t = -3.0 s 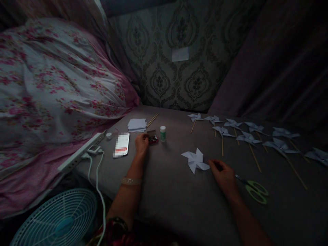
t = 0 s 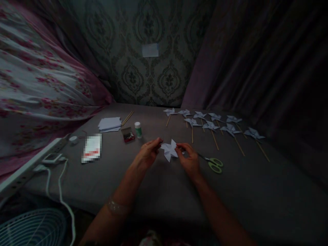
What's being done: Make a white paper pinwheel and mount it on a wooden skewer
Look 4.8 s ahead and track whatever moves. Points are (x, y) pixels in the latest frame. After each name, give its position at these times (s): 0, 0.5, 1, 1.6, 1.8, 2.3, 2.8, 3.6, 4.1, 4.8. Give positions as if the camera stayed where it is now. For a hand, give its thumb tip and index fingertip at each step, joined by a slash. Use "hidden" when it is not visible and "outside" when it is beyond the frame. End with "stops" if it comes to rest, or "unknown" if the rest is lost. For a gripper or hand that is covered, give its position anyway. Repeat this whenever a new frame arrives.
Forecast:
white paper pinwheel: (170, 150) (173, 150) (173, 150) (172, 151) (172, 150) (172, 150) (171, 150) (163, 131) stops
left hand: (161, 138)/(159, 141) (176, 147)/(175, 150) (176, 146)/(175, 150) (165, 147)/(162, 148) (166, 148)/(164, 150) (167, 145)/(166, 142) (168, 146)/(167, 144) (162, 133)/(160, 133) (160, 132)/(159, 133) (162, 133)/(162, 132)
right hand: (177, 148)/(176, 146) (176, 150)/(176, 151) (176, 150)/(175, 151) (184, 146)/(182, 144) (183, 148)/(179, 147) (181, 150)/(177, 148) (175, 155)/(173, 154) (167, 139)/(165, 140) (163, 133)/(163, 134) (165, 132)/(165, 135)

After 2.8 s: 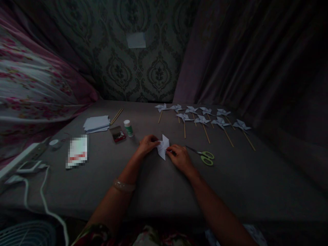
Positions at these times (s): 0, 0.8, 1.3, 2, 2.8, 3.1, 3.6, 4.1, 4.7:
white paper pinwheel: (163, 147) (153, 129) (150, 128) (152, 129) (152, 130) (151, 131) (149, 131) (147, 131) (144, 125)
left hand: (161, 143)/(159, 142) (152, 131)/(151, 131) (150, 130)/(149, 131) (152, 131)/(152, 130) (153, 131)/(153, 130) (152, 132)/(153, 131) (149, 132)/(149, 133) (146, 132)/(146, 133) (142, 126)/(141, 125)
right hand: (167, 152)/(166, 151) (158, 136)/(156, 138) (153, 131)/(154, 132) (155, 130)/(156, 132) (156, 131)/(156, 134) (154, 133)/(156, 135) (157, 129)/(154, 128) (170, 128)/(169, 128) (161, 136)/(160, 138)

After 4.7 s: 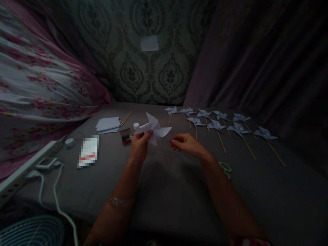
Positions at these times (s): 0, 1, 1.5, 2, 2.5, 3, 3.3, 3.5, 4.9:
white paper pinwheel: (154, 129) (173, 139) (156, 141) (156, 141) (155, 140) (155, 139) (155, 139) (153, 139) (158, 141)
small metal pin: hidden hidden hidden (179, 145) hidden hidden hidden hidden (159, 144)
left hand: (152, 131)/(152, 129) (171, 138)/(172, 138) (155, 141)/(154, 143) unknown
right hand: (172, 142)/(170, 144) (172, 140)/(168, 138) (184, 133)/(178, 138) (180, 141)/(180, 143) (177, 149)/(175, 149) (176, 150)/(177, 151) (176, 148)/(174, 148) (179, 145)/(177, 145) (161, 144)/(159, 146)

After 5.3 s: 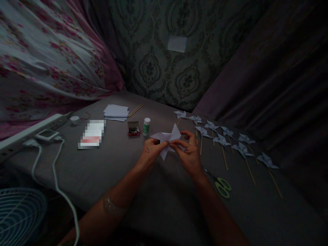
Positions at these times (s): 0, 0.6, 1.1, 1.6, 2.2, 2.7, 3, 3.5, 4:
right hand: (171, 143)/(170, 145) (172, 144)/(171, 144) (172, 144)/(172, 144) (173, 144)/(172, 144) (172, 143)/(172, 144) (173, 143)/(173, 144) (174, 143)/(173, 145) (173, 142)/(181, 141) (174, 143)/(173, 141)

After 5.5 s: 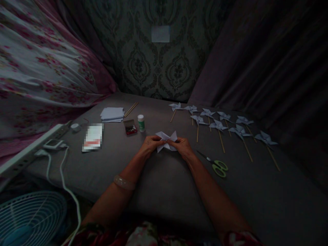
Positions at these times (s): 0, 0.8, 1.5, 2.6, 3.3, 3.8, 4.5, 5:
white paper pinwheel: (167, 141) (169, 137) (194, 131) (184, 137) (183, 137) (181, 137) (192, 135) (207, 127)
wooden skewer: (131, 109) (131, 109) (131, 109) (131, 109) (132, 107) (131, 94) (159, 110) (172, 131)
left hand: (168, 142)/(165, 141) (164, 133)/(164, 136) (151, 121)/(151, 128) (126, 114)/(129, 113) (131, 111)/(131, 110) (129, 103)/(126, 103) (157, 126)/(156, 126) (171, 141)/(169, 142)
right hand: (166, 140)/(167, 140) (173, 135)/(171, 137) (184, 122)/(182, 127) (176, 130)/(176, 133) (175, 129)/(176, 133) (175, 129)/(175, 134) (184, 128)/(185, 133) (196, 121)/(198, 123)

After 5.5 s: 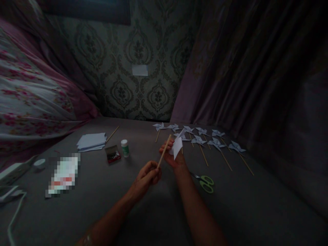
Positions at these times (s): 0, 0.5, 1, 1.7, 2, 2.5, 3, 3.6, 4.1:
white paper pinwheel: (178, 143) (177, 144) (175, 144) (175, 145) (175, 145) (175, 145) (171, 137) (165, 138) (164, 149)
wooden skewer: (163, 154) (165, 155) (165, 153) (165, 155) (165, 155) (166, 154) (163, 154) (159, 165) (158, 181)
left hand: (160, 169)/(160, 170) (162, 169)/(164, 170) (161, 169)/(165, 171) (161, 169)/(165, 170) (161, 169)/(164, 170) (161, 169)/(164, 170) (160, 168)/(163, 169) (161, 168)/(162, 167) (166, 159)/(163, 157)
right hand: (172, 139)/(173, 143) (171, 140)/(172, 144) (173, 140)/(172, 143) (170, 140)/(171, 144) (169, 140)/(171, 143) (169, 140)/(171, 143) (170, 140)/(171, 142) (166, 139)/(167, 139) (165, 148)/(165, 150)

